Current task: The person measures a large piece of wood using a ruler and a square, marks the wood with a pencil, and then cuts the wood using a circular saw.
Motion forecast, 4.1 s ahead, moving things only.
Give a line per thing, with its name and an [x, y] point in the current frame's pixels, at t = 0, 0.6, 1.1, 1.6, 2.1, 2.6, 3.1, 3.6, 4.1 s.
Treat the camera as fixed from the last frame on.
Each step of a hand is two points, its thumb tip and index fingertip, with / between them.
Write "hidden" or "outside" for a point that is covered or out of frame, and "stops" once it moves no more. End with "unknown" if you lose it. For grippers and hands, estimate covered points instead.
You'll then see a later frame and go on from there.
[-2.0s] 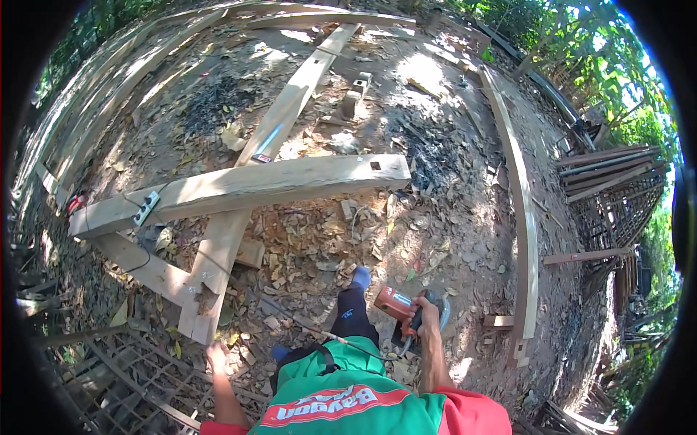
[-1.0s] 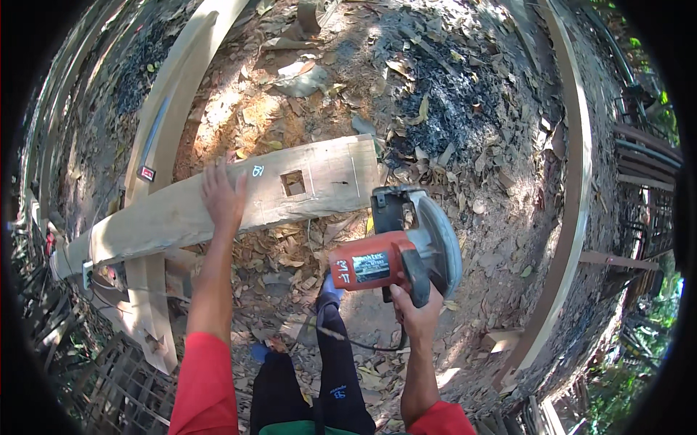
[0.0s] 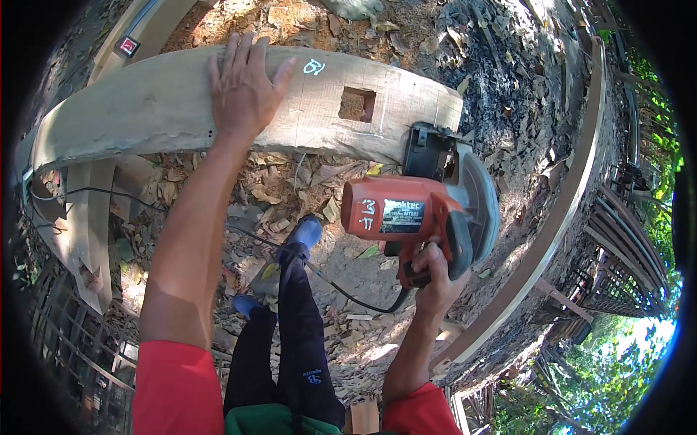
red circular saw: [425, 209] [421, 216] [421, 210] [422, 202] [425, 194] [429, 181] [429, 168] [431, 155] [436, 142]
right hand: [433, 248]/[434, 239] [433, 252]/[433, 249] [435, 248]/[435, 239] [436, 240]/[438, 234] [438, 231]/[445, 206] [441, 217]/[441, 212] [444, 204]/[440, 201] [448, 189]/[444, 187] [453, 173]/[450, 169]

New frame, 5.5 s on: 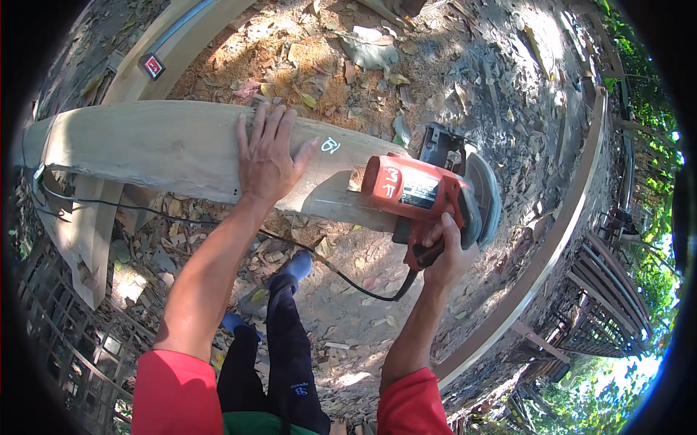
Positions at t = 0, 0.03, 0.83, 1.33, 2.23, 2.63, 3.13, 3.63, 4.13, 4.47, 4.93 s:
red circular saw: [433, 190] [433, 189] [443, 170] [448, 168] [439, 165] [440, 166] [448, 170] [457, 203] [361, 325] [337, 312] [346, 293]
left hand: [311, 143]/[289, 112] [311, 143]/[290, 112] [310, 143]/[289, 111] [308, 142]/[287, 107] [313, 144]/[289, 109] [312, 144]/[288, 109] [303, 144]/[292, 103] [293, 131]/[278, 102] [288, 129]/[272, 101] [280, 119]/[267, 94] [284, 118]/[268, 96]
right hand: [448, 216]/[445, 210] [448, 214]/[446, 209] [451, 185]/[450, 178] [442, 183]/[442, 177] [443, 183]/[441, 178] [444, 183]/[441, 178] [439, 181]/[438, 177] [413, 218]/[422, 204] [359, 346]/[359, 338] [333, 288]/[337, 293] [332, 272]/[335, 276]

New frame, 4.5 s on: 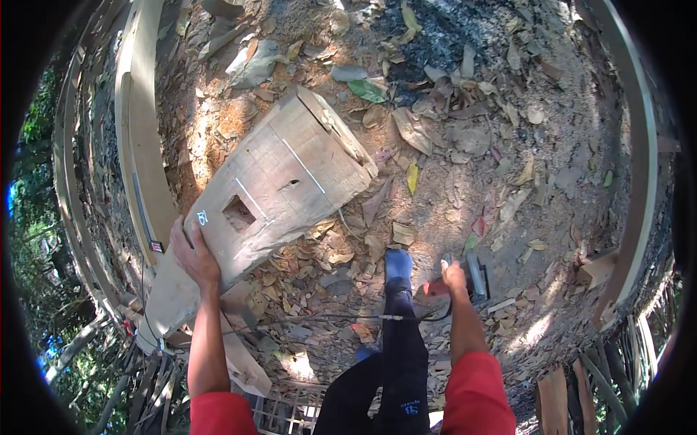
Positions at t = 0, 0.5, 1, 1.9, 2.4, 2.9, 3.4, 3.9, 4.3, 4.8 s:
red circular saw: [462, 283] [464, 254] [442, 260] [442, 260] [442, 260] [442, 260] [442, 260] [451, 251] [457, 286] [398, 282]
notched wooden beam with square hole: [227, 226] [227, 226] [208, 262] [222, 290] [227, 319] [217, 283] [225, 238] [209, 220] [214, 244] [215, 260]
left hand: [193, 225]/[181, 217] [190, 225]/[184, 217] [214, 207]/[211, 207] [221, 225]/[224, 232] [227, 303]/[206, 274] [217, 267]/[193, 247] [208, 219]/[197, 209] [174, 219]/[176, 214] [195, 217]/[187, 211] [215, 213]/[199, 209]
right hand: [442, 262]/[454, 261] [436, 243]/[444, 244] [305, 230]/[319, 223] [345, 266]/[351, 245] [335, 262]/[314, 246] [321, 236]/[302, 228] [351, 245]/[358, 249] [416, 237]/[425, 231] [459, 290]/[460, 284] [405, 346]/[428, 318]

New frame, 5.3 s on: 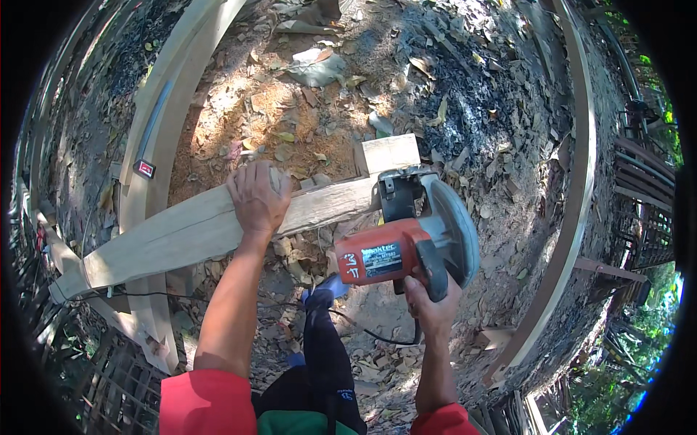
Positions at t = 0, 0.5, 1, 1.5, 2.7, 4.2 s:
red circular saw: [409, 239] [404, 245] [406, 246] [406, 239] [403, 222] [400, 211]
right hand: [408, 279]/[416, 274] [415, 279]/[418, 273] [417, 281]/[414, 284] [415, 273]/[418, 274] [416, 254]/[419, 252] [416, 241]/[417, 241]

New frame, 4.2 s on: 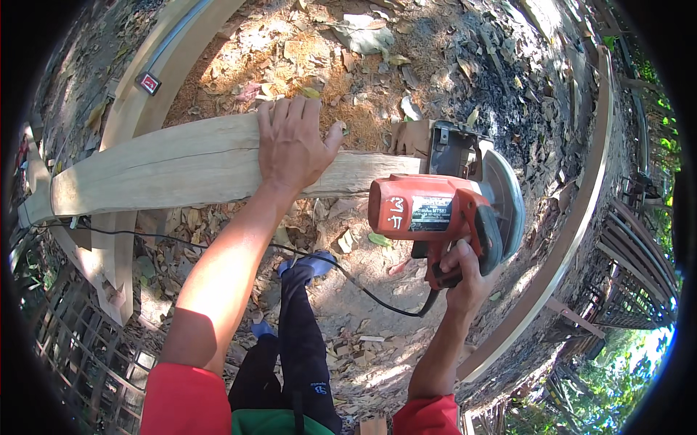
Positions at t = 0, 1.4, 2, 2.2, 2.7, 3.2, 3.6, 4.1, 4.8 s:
red circular saw: [449, 204] [452, 188] [455, 175] [455, 169] [457, 148] [459, 130] [475, 122] [510, 139] [382, 308]
notched wooden beam with square hole: [237, 158] [236, 158] [236, 159] [238, 158] [237, 159] [239, 159] [236, 158] [232, 159] [275, 163]
left hand: [334, 126]/[316, 112] [333, 128]/[317, 111] [336, 128]/[317, 112] [335, 129]/[317, 112] [333, 130]/[316, 113] [333, 130]/[317, 113] [327, 128]/[316, 110] [312, 126]/[307, 112] [286, 115]/[283, 103]
right hand: [465, 242]/[461, 242] [470, 227]/[466, 226] [474, 212]/[470, 208] [475, 204]/[470, 207] [478, 181]/[474, 177] [479, 150]/[476, 142] [468, 141]/[468, 136] [458, 154]/[460, 143] [387, 300]/[379, 308]

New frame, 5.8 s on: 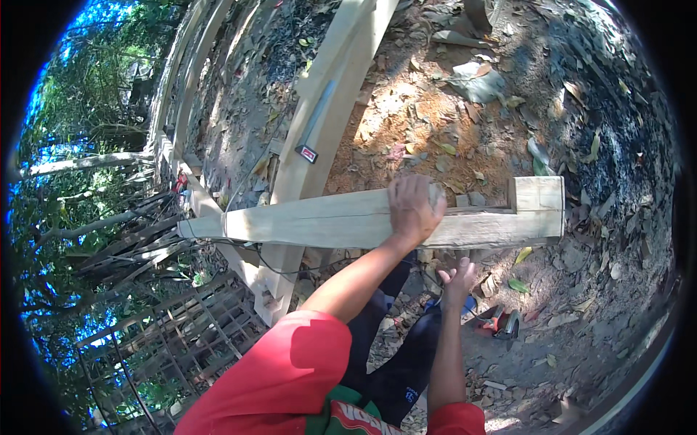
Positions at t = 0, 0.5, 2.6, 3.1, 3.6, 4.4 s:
notched wooden beam with square hole: [376, 220] [365, 242] [349, 226] [333, 228] [283, 221] [283, 221]
try square with steel blade and red label: [314, 125] [314, 125] [314, 125] [309, 123] [301, 145] [339, 326]
left hand: [441, 194]/[431, 182] [420, 194]/[411, 210] [310, 158]/[298, 162] [327, 159]/[315, 169] [326, 196]/[336, 211] [350, 343]/[360, 347]
right hand: [463, 256]/[463, 251] [474, 262]/[469, 251] [474, 227]/[460, 222] [470, 231]/[460, 227] [360, 208]/[370, 210] [370, 336]/[370, 336]

